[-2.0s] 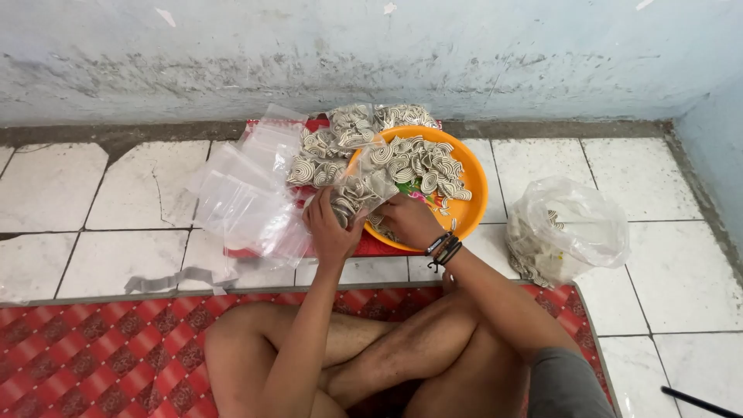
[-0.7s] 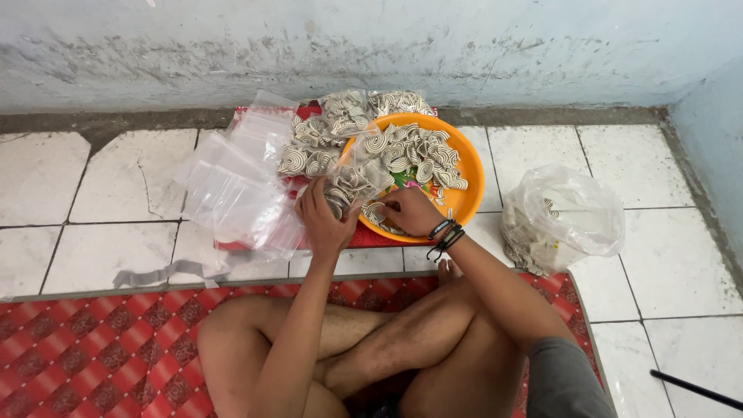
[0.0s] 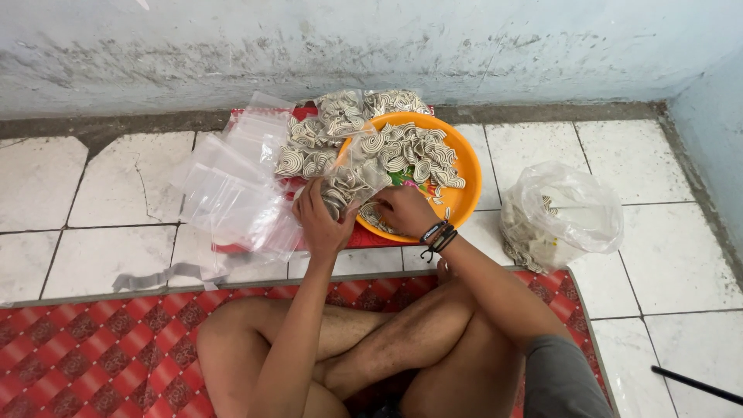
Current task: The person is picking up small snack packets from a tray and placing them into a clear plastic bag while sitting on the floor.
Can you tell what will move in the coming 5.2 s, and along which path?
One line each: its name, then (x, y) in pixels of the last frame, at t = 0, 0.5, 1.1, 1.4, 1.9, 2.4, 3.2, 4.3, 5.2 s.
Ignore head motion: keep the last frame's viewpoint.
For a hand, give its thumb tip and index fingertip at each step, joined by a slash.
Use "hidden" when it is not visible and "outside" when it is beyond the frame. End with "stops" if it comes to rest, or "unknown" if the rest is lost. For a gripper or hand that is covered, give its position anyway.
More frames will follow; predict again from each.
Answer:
right hand: (377, 207)/(377, 202) (371, 223)/(370, 213) (373, 223)/(365, 213) (379, 217)/(372, 203) (378, 220)/(372, 211) (378, 215)/(381, 206) (377, 160)/(378, 151) (357, 173)/(364, 168) (410, 181)/(415, 164)

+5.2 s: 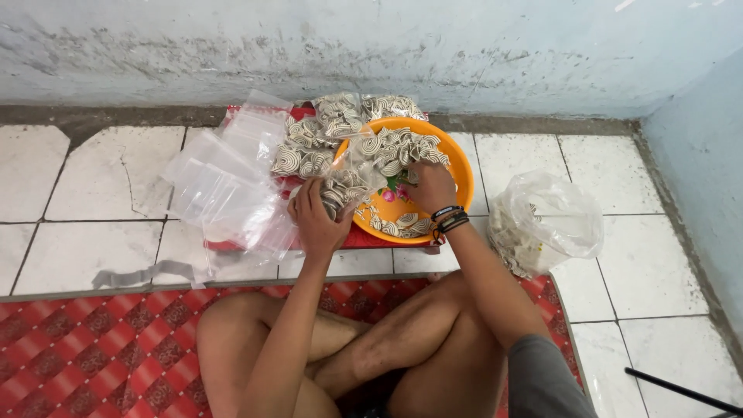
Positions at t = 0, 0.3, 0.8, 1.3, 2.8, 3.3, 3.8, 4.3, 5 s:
right hand: (405, 184)/(410, 168) (402, 177)/(403, 167) (424, 180)/(419, 171) (381, 202)/(386, 182) (385, 200)/(392, 196) (384, 202)/(387, 196) (379, 218)/(376, 210) (376, 214)/(370, 207) (395, 170)/(401, 160)

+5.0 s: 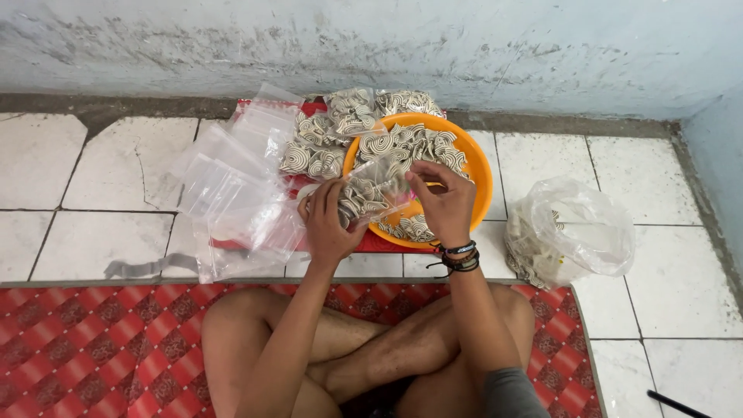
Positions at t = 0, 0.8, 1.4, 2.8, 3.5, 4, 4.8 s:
clear zip bag of spiral snacks: (366, 196) (359, 198) (361, 194) (364, 193) (360, 196) (358, 198) (370, 224)
left hand: (372, 213)/(346, 182) (364, 218)/(341, 183) (362, 219)/(336, 180) (367, 217)/(339, 182) (366, 216)/(337, 183) (369, 212)/(341, 183) (402, 211)/(382, 178)
right hand: (409, 176)/(416, 165) (379, 195)/(377, 186) (426, 170)/(426, 146) (399, 174)/(400, 164) (394, 174)/(387, 175) (376, 200)/(377, 189) (405, 198)/(396, 193)

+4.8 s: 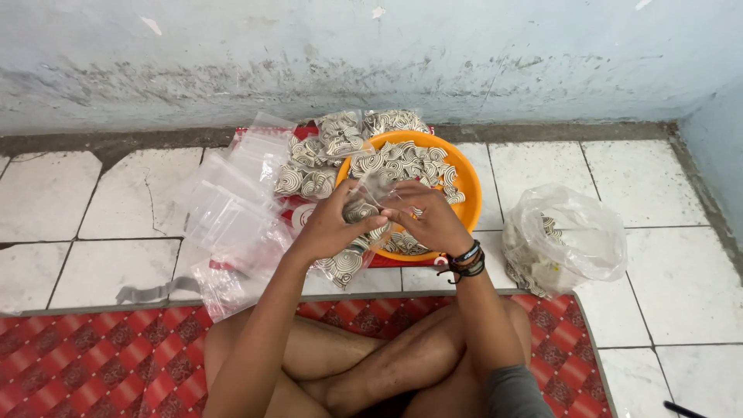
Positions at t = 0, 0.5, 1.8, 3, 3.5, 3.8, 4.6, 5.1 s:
clear zip bag of spiral snacks: (354, 238) (365, 219) (363, 237) (367, 225) (382, 229) (385, 229) (378, 240) (373, 240)
left hand: (383, 224)/(366, 194) (397, 217)/(372, 191) (382, 189)/(384, 185) (396, 186)/(407, 184) (395, 203)/(415, 203) (405, 204)/(416, 198) (406, 204)/(402, 209) (404, 201)/(398, 210)
right hand: (386, 212)/(377, 207) (406, 208)/(393, 208) (398, 220)/(404, 214) (402, 229)/(397, 217) (395, 231)/(398, 223) (396, 227)/(401, 224) (398, 225)/(399, 229) (409, 246)/(414, 252)

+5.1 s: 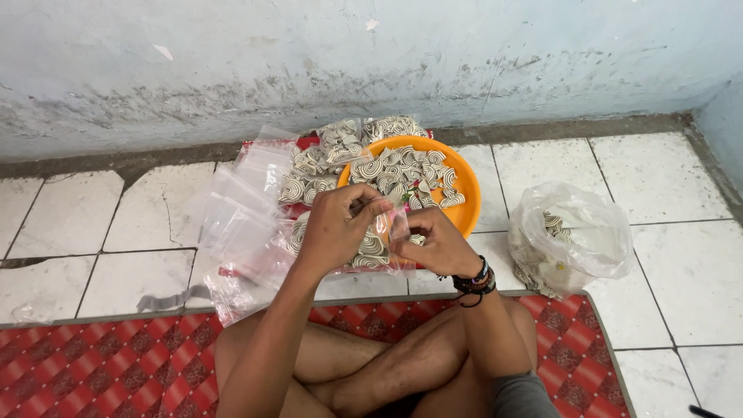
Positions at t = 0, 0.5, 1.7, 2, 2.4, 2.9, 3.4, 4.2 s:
clear zip bag of spiral snacks: (360, 244) (360, 245) (354, 234) (358, 233) (368, 264) (385, 237) (295, 156) (296, 159)
left hand: (388, 204)/(384, 214) (391, 205)/(386, 215) (380, 188)/(376, 199) (371, 188)/(367, 196) (389, 217)/(386, 224) (381, 279)/(362, 214) (315, 178)/(268, 154) (295, 162)/(253, 154)
right hand: (398, 248)/(402, 254) (390, 237)/(397, 247) (392, 243)/(400, 245) (394, 243)/(405, 253) (390, 237)/(397, 247) (409, 197)/(404, 212) (441, 168)/(428, 183) (431, 174)/(424, 186)

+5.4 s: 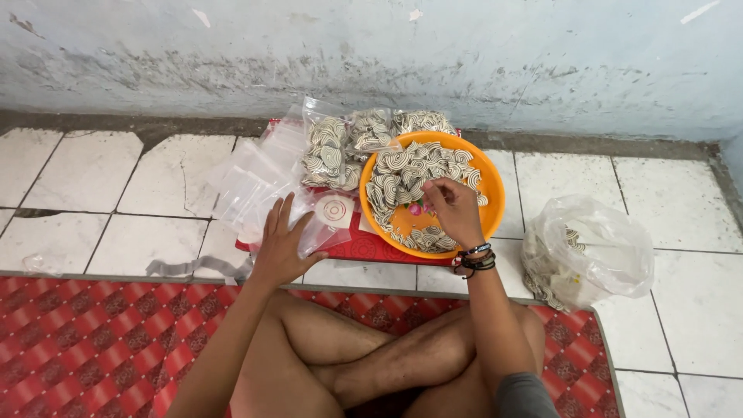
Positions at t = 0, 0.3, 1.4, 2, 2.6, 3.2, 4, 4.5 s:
empty clear zip bag: (304, 238) (312, 235) (413, 269) (417, 212) (437, 186) (443, 211) (439, 215) (451, 177)
left hand: (329, 256)/(311, 215) (327, 256)/(309, 206) (385, 259)/(383, 254) (357, 212)/(340, 180) (404, 218)/(378, 149) (405, 229)/(432, 180) (415, 233)/(418, 205) (358, 187)/(348, 165)
right hand: (429, 184)/(423, 193) (417, 197)/(412, 195) (393, 213)/(387, 195) (436, 181)/(446, 165) (416, 195)/(421, 186) (422, 217)/(417, 214) (425, 223)/(425, 216) (445, 202)/(441, 182)

